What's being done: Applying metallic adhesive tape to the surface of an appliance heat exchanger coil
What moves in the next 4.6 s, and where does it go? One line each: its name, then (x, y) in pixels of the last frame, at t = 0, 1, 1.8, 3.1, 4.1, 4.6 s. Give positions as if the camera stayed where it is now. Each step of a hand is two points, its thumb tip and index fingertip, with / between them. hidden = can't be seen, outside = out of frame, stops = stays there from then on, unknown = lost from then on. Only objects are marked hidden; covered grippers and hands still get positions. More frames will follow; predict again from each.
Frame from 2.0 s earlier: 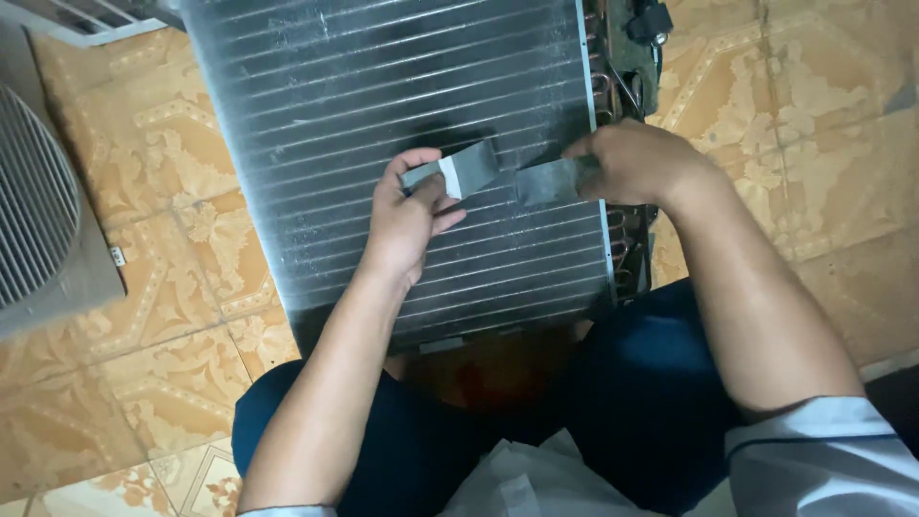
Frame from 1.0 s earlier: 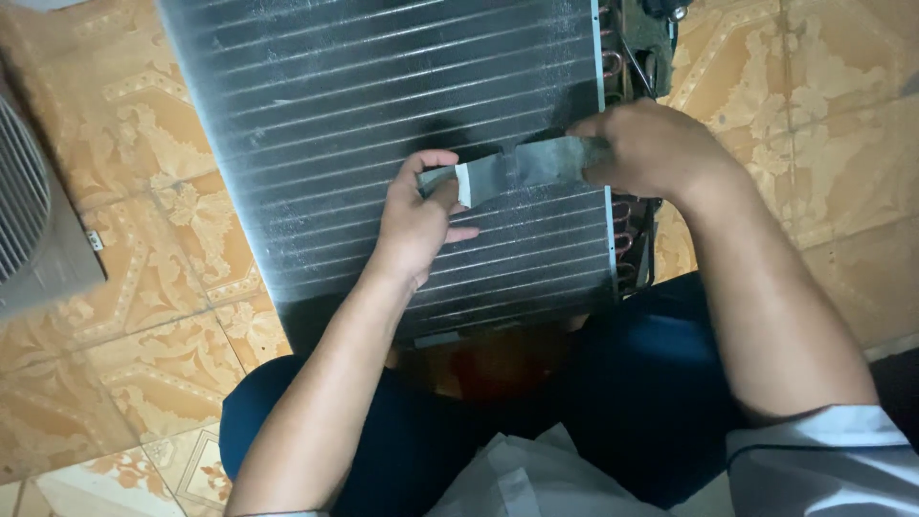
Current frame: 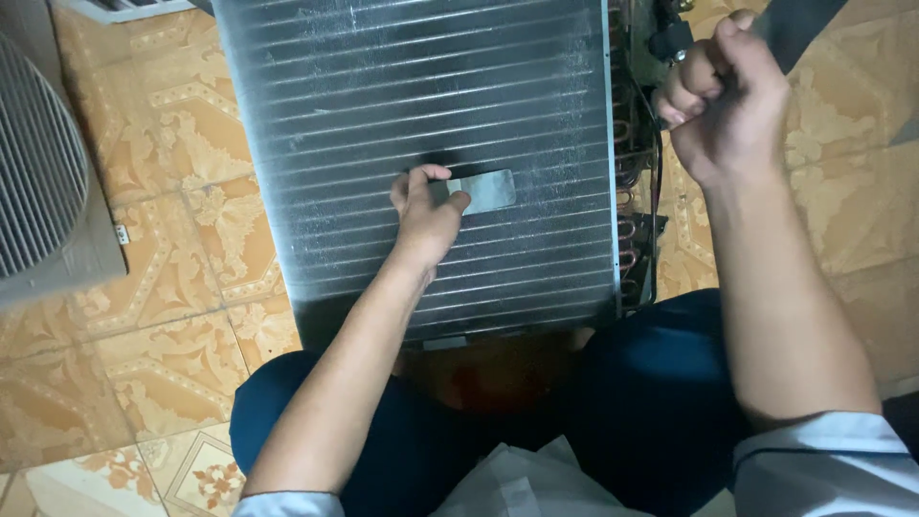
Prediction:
flat gray metal strip: (787, 29) (852, 65) (839, 79) (536, 171) (524, 187) (591, 46)
left hand: (461, 201)/(449, 173) (462, 183)/(461, 165) (537, 245)/(570, 241) (451, 209)/(429, 167) (440, 219)/(448, 168) (344, 96)/(334, 58)
right hand: (728, 32)/(740, 52) (829, 33)/(852, 64) (832, 60)/(851, 74) (580, 181)/(534, 132) (552, 181)/(514, 135) (570, 71)/(563, 25)

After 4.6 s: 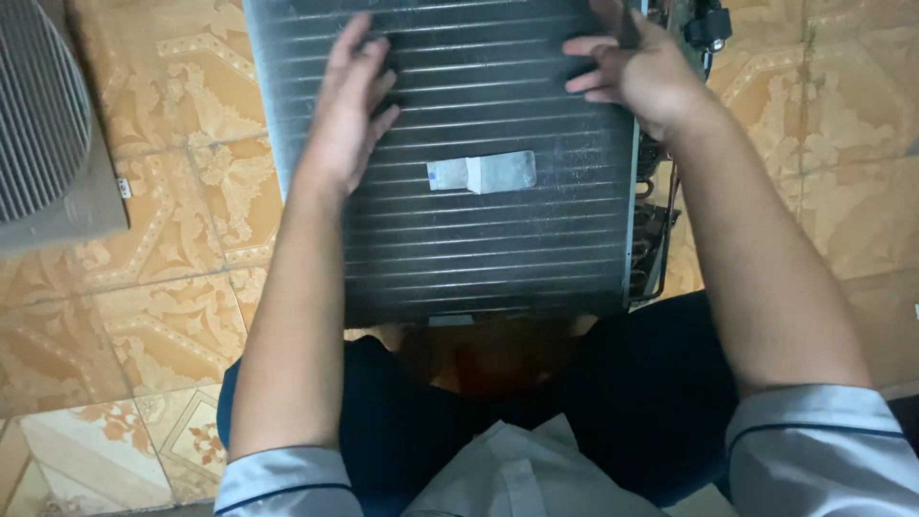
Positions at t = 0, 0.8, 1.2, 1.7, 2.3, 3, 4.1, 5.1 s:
flat metal strip with white tape band: (481, 174) (481, 174) (481, 174) (481, 174) (481, 174) (481, 174) (532, 182) (550, 189)
flat gray metal strip: (627, 29) (512, 102) (609, 155) (611, 146) (605, 146) (607, 153) (598, 168) (593, 169)
left hand: (373, 55)/(363, 16) (456, 129)/(442, 94) (413, 214)/(396, 175) (400, 184)/(396, 145) (408, 192)/(401, 160) (418, 195)/(412, 167) (500, 197)/(497, 192) (511, 189)/(522, 198)
right hand: (603, 53)/(600, 5) (553, 124)/(526, 58) (656, 191)/(642, 152) (636, 172)/(635, 150) (634, 173)/(628, 153) (629, 179)/(632, 150) (607, 191)/(607, 147) (601, 195)/(601, 153)

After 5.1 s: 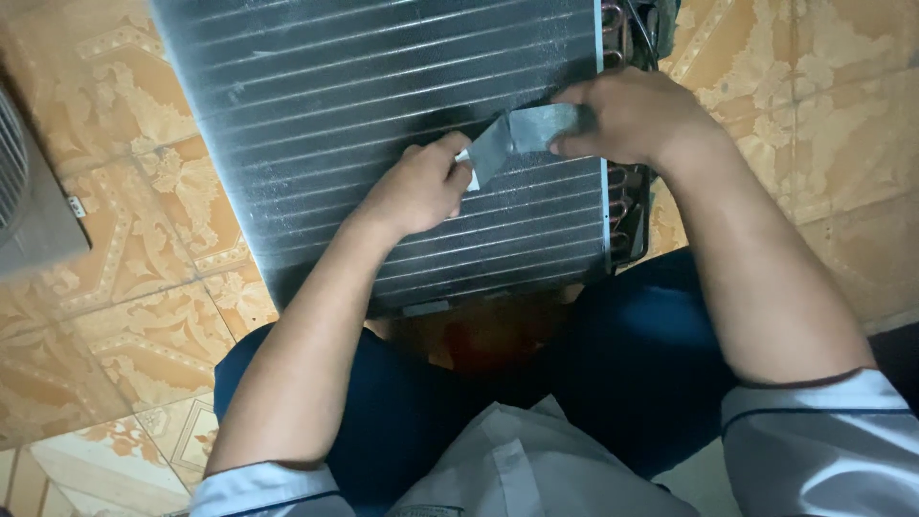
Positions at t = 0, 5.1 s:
flat metal strip with white tape band: (478, 159) (431, 207)
right hand: (565, 154)/(562, 108) (608, 162)/(596, 116)

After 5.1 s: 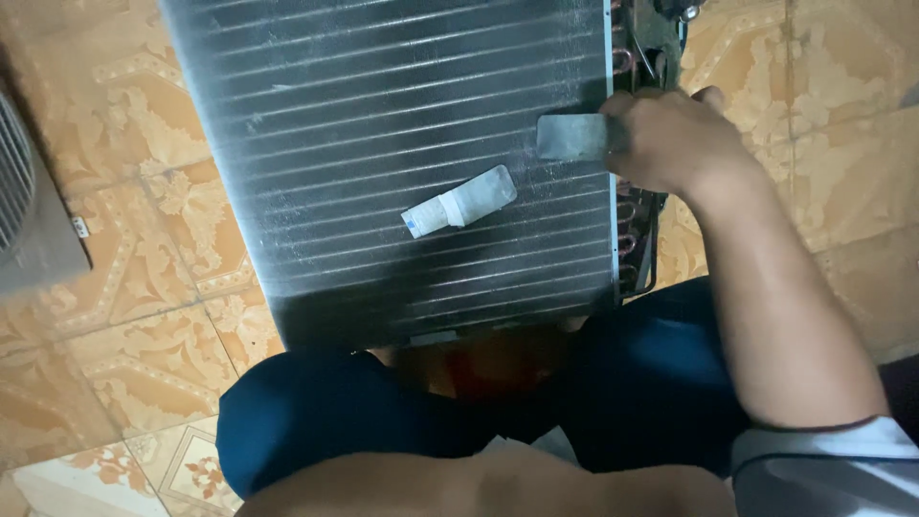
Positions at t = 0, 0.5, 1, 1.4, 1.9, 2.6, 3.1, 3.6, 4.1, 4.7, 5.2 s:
flat gray metal strip: (583, 138) (577, 137) (570, 144) (554, 152) (558, 147) (566, 142) (563, 155) (562, 161) (559, 171) stops
right hand: (625, 163)/(612, 119) (618, 163)/(614, 132) (614, 172)/(599, 127) (593, 183)/(580, 133) (594, 172)/(585, 127) (622, 168)/(596, 126) (614, 178)/(590, 135) (613, 186)/(580, 146) (612, 187)/(571, 150) (602, 185)/(566, 147) (600, 187)/(568, 143)

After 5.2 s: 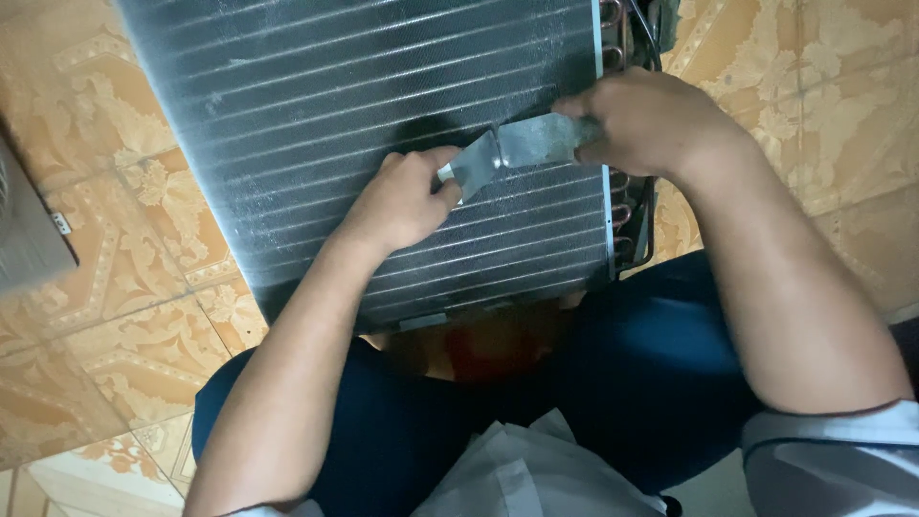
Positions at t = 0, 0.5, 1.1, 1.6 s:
right hand: (599, 157)/(563, 111) (598, 154)/(563, 111) (581, 168)/(560, 113) (586, 170)/(562, 114)

